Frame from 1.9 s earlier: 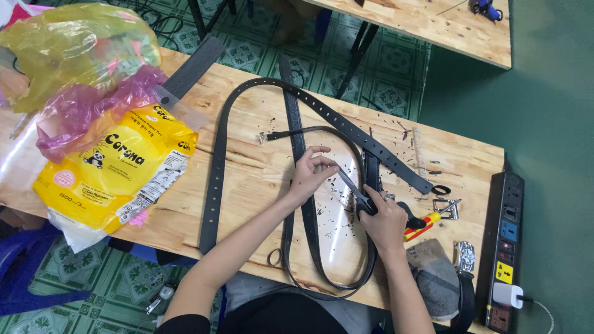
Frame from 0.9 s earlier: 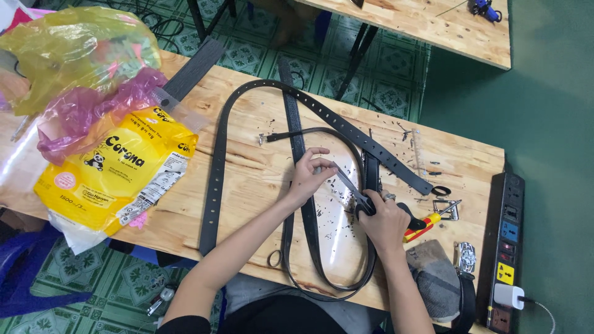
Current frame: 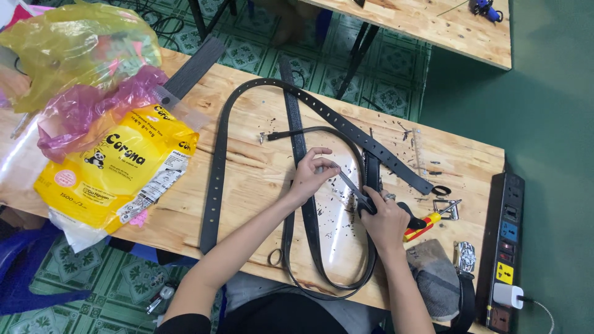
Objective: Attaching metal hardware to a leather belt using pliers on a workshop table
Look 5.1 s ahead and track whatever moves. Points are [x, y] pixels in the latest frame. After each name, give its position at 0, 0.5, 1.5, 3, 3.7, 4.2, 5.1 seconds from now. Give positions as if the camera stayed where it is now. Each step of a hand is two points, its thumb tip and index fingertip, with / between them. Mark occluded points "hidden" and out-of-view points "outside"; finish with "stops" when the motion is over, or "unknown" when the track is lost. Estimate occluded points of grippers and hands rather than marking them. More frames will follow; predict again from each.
black-handled scissors: [357, 193] [358, 194] [365, 189] [440, 226] [449, 219] [461, 210] [464, 186]
left hand: [340, 171]/[332, 152] [338, 170]/[331, 151] [331, 158]/[327, 148] [270, 175]/[273, 166] [323, 180]/[329, 175] [333, 183]/[338, 183] [327, 190]/[336, 175]
right hand: [368, 207]/[365, 188] [366, 209]/[366, 188] [372, 206]/[373, 190] [432, 240]/[448, 232] [440, 234]/[452, 237] [457, 224]/[470, 225] [467, 194]/[473, 192]

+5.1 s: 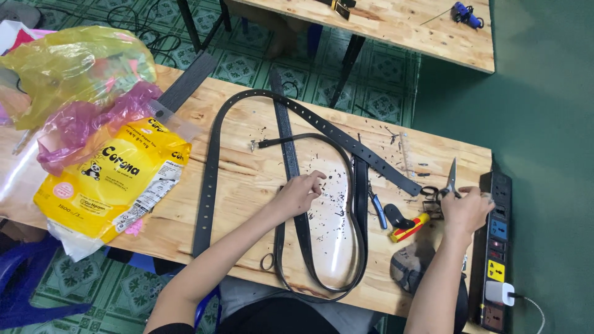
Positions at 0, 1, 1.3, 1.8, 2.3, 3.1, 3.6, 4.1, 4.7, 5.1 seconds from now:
thin black belt with silver buckle: [358, 246] [358, 246] [358, 246] [358, 246] [358, 246] [359, 246] [356, 238] [353, 240] [338, 243] [292, 294]
left hand: [316, 195]/[325, 180] [312, 176]/[330, 164] [308, 178]/[319, 160] [328, 220]/[337, 235] [325, 222]/[331, 227] [270, 246]/[269, 224] [251, 183]/[244, 167] [269, 208]/[254, 174] [316, 164]/[317, 157] [312, 120]/[328, 107]
right hand: [454, 194]/[461, 192] [378, 202]/[383, 200] [374, 212]/[377, 208] [300, 249]/[300, 220] [312, 250]/[316, 212] [352, 229]/[369, 211] [358, 232]/[363, 221] [351, 235]/[363, 221] [338, 233]/[341, 233] [287, 261]/[289, 255]

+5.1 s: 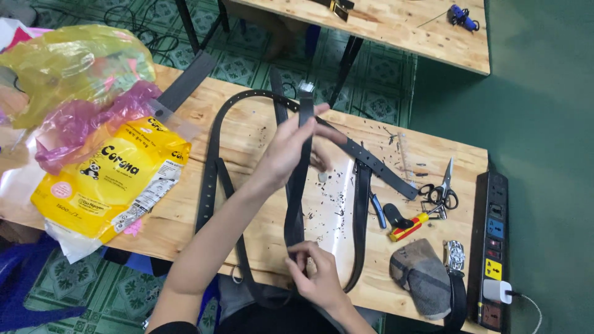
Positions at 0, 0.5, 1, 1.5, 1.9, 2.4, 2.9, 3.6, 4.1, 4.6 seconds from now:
thin black belt with silver buckle: [293, 289] [254, 288] [296, 296] [277, 304] [280, 302] [298, 308] [295, 306] [289, 302] [289, 303] [289, 307]
left hand: [313, 118]/[328, 106] [346, 264]/[341, 283] [275, 244]/[272, 244] [234, 228]/[239, 212] [288, 213]/[303, 196] [318, 183]/[325, 180] [318, 188]/[320, 190] [317, 203]/[324, 201] [313, 203]/[324, 197] [313, 198]/[323, 200]
right hand: [287, 258]/[289, 253] [385, 212]/[339, 195] [413, 212]/[408, 210] [393, 212]/[374, 229] [351, 209]/[344, 197] [350, 201]/[352, 182] [347, 206]/[339, 195] [343, 210]/[331, 200] [345, 211]/[332, 201] [337, 213]/[329, 205]

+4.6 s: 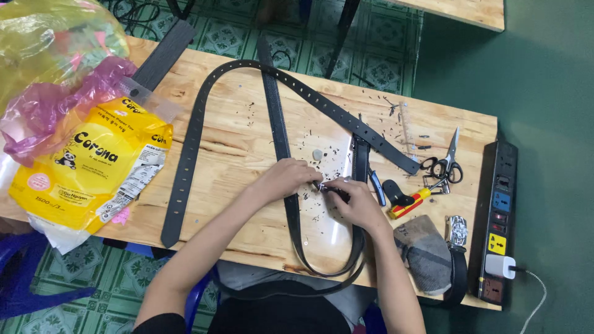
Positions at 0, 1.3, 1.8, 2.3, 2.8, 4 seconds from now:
left hand: [307, 176]/[318, 178] [306, 193]/[313, 184] [309, 181]/[307, 178] [303, 188]/[302, 175] [295, 175]/[295, 176] [286, 190]/[287, 182]
right hand: [332, 193]/[323, 184] [339, 200]/[328, 185] [334, 194]/[333, 183] stops

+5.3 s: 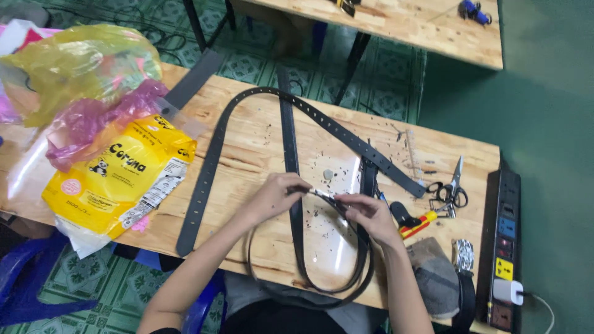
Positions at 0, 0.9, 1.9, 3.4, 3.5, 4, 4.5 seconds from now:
thin black belt with silver buckle: [302, 303] [304, 287] [298, 289] [209, 207] [182, 201] [207, 176] [248, 169]
left hand: [301, 195]/[311, 192] [311, 190]/[317, 185] [319, 203]/[315, 199] [174, 181]/[174, 177] [163, 176]/[164, 170] [205, 159]/[209, 156] [270, 164]/[279, 157]
right hand: [343, 215]/[340, 198] [346, 206]/[342, 188] [338, 218]/[331, 204] [348, 169]/[367, 136] [353, 170]/[371, 139] [301, 153]/[318, 109] [237, 194]/[240, 173]

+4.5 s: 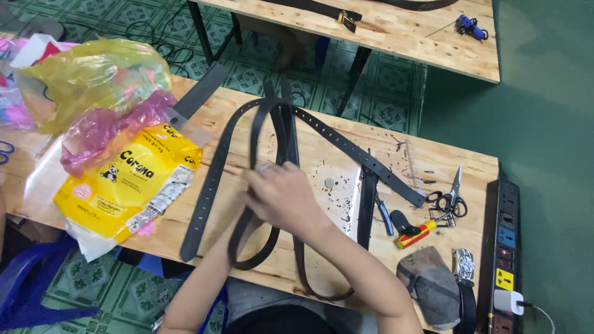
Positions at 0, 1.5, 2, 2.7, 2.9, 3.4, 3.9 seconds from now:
thin black belt with silver buckle: [254, 176] [295, 226] [197, 196] [160, 164] [172, 179] [179, 191] [202, 190]
left hand: [275, 172]/[283, 165] [293, 244]/[298, 220] [203, 194]/[198, 178] [164, 166]/[156, 165] [181, 177]/[173, 177] [190, 184]/[181, 185] [205, 183]/[195, 187]
right hand: [244, 199]/[247, 179] [296, 229]/[315, 227] [331, 214]/[339, 218] [340, 211]/[347, 215] [337, 212]/[343, 217] [335, 215]/[343, 218] [329, 201]/[342, 153]

